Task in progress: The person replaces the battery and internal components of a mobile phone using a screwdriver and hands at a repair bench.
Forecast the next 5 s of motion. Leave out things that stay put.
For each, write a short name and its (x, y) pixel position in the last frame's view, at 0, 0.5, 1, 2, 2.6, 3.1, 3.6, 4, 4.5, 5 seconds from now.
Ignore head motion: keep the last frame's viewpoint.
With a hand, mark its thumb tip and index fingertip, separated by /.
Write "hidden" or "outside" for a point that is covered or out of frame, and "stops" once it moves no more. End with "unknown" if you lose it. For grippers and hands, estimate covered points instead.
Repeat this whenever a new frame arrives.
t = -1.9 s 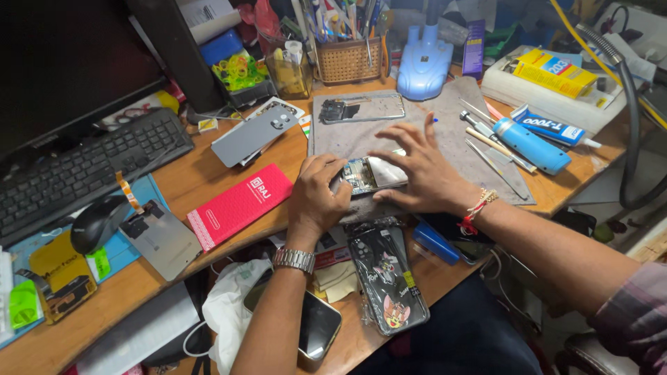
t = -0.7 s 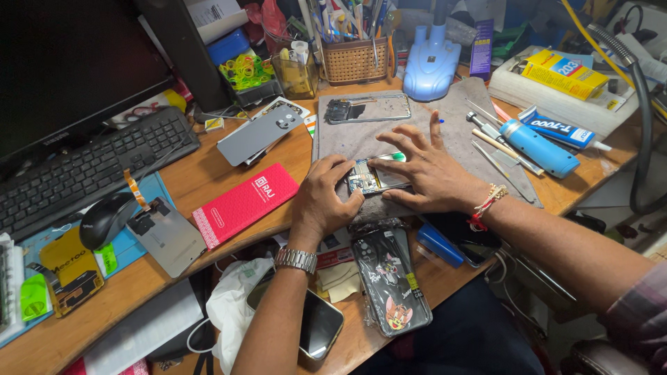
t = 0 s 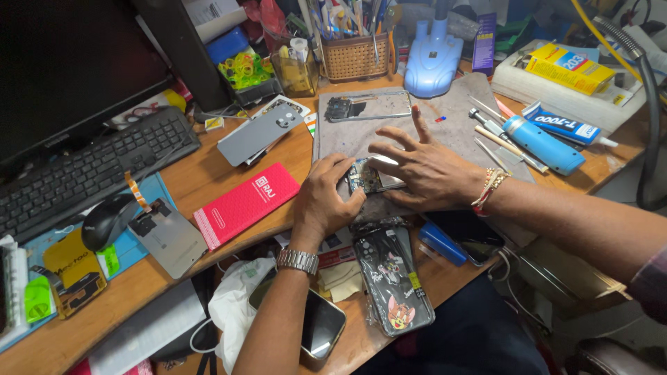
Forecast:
opened phone body: (377, 175) (376, 172) (382, 172) (398, 168) (399, 169) (401, 160) (392, 158) stops
silver phone battery with green tab: (389, 173) (392, 169) (395, 170) (403, 164) (404, 166) (410, 159) stops
black motherboard cover: (343, 107) (343, 107) (343, 107) (343, 107) (343, 107) (343, 107) (343, 107) (334, 98) (330, 100) (328, 96)
left hand: (361, 189)/(354, 157) (366, 191)/(355, 154) (356, 184)/(349, 153) (365, 200)/(368, 156) (368, 194)/(364, 153) (347, 178)/(331, 130) (347, 172)/(335, 134) (342, 167)/(333, 132) (343, 167)/(325, 125) (337, 168)/(318, 125)
right hand: (390, 196)/(370, 163) (388, 194)/(377, 156) (387, 195)/(373, 161) (440, 174)/(429, 136) (427, 190)/(415, 123) (427, 183)/(418, 125) (379, 95)/(376, 92) (338, 117)/(342, 97) (338, 120)/(339, 94) (342, 92)/(337, 86)

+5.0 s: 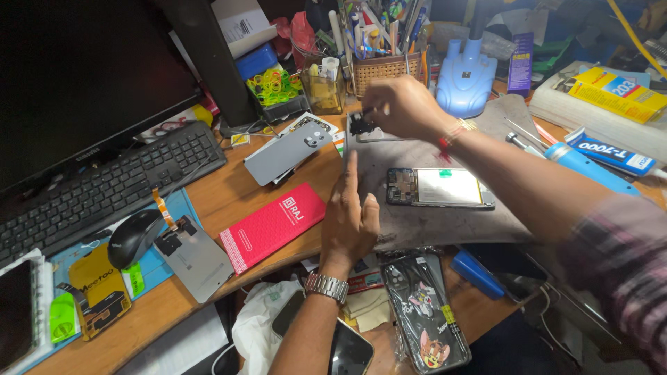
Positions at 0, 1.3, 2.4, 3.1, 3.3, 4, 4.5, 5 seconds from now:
black motherboard cover: (362, 122) (392, 183) (375, 191) (378, 196) (379, 202) (383, 199) (381, 195) (386, 192)
silver phone midframe: (388, 133) (388, 133) (412, 125) (444, 190) (440, 190) stops
left hand: (368, 197)/(350, 151) (372, 204)/(368, 170) (380, 200)/(354, 158) (384, 208)/(369, 167) (387, 212)/(379, 173) (396, 219)/(397, 198) (397, 224)/(410, 194) (397, 223)/(410, 201)
right hand: (373, 116)/(369, 110) (395, 199)/(388, 156) (433, 154)/(419, 98) (483, 208)/(451, 194) (473, 216)/(457, 205) (437, 218)/(428, 201) (434, 219)/(426, 203) (441, 217)/(433, 186)

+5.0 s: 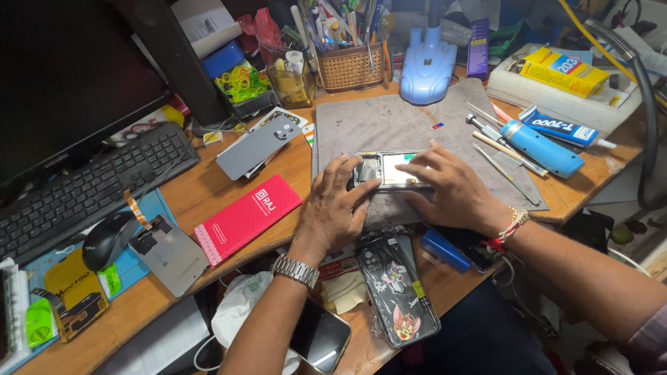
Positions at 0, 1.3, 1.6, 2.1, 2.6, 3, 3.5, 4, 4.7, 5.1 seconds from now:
left hand: (368, 206)/(379, 184) (366, 206)/(371, 176) (367, 207)/(375, 183) (366, 208)/(378, 184) (371, 198)/(368, 187) stops
right hand: (407, 196)/(398, 167) (412, 204)/(392, 181) stops

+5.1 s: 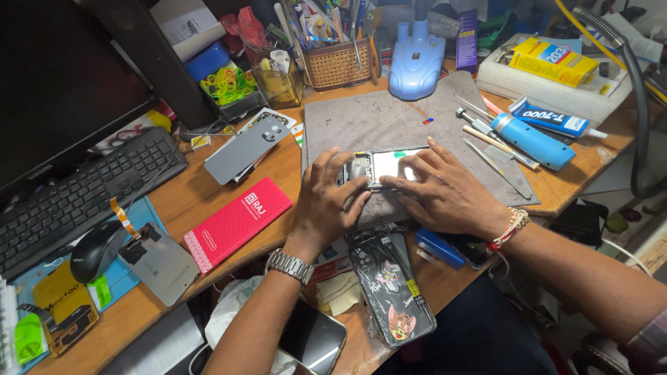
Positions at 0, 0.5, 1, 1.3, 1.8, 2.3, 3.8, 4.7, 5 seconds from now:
right hand: (408, 203)/(380, 177) (406, 201)/(386, 167) (413, 187)/(404, 141) (414, 189)/(407, 148) (414, 193)/(401, 156) (402, 207)/(382, 183) (395, 193)/(375, 142) (402, 205)/(387, 183) (404, 204)/(386, 181)

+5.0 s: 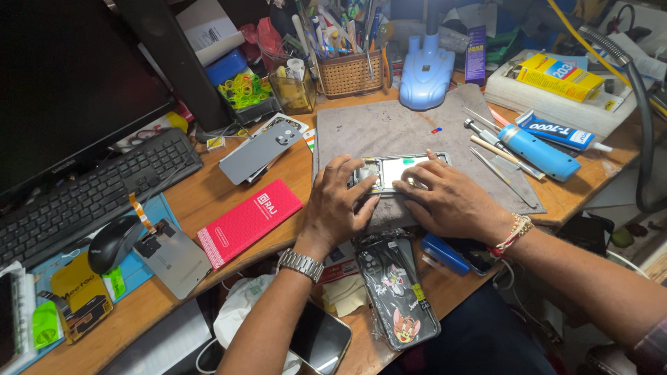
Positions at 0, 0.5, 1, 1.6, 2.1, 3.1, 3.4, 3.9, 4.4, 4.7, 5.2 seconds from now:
right hand: (411, 207)/(394, 184) (411, 207)/(395, 183) (410, 205)/(394, 178) (396, 207)/(381, 183) (396, 205)/(388, 183) (399, 203)/(391, 186) stops

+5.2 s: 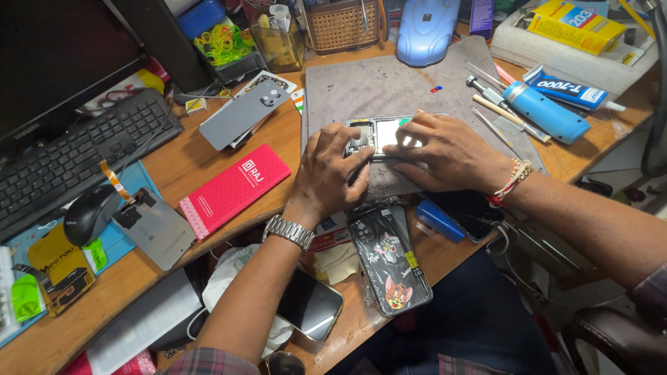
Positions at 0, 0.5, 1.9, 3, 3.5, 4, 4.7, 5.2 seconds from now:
silver phone battery with green tab: (393, 133) (393, 133) (393, 133) (393, 133) (403, 136) (410, 133) stops
black motherboard cover: hidden (325, 135) (350, 141) (334, 144) (336, 142) (361, 138) stops
left hand: (366, 171)/(370, 151) (370, 180)/(364, 154) (356, 178)/(369, 152) (329, 164)/(311, 113) (330, 167)/(323, 132) (348, 162)/(344, 122) (350, 160)/(346, 121) (336, 142)/(334, 110)
right hand: (400, 171)/(387, 154) (399, 172)/(386, 155) (476, 123)/(459, 95) (408, 161)/(399, 97) stops

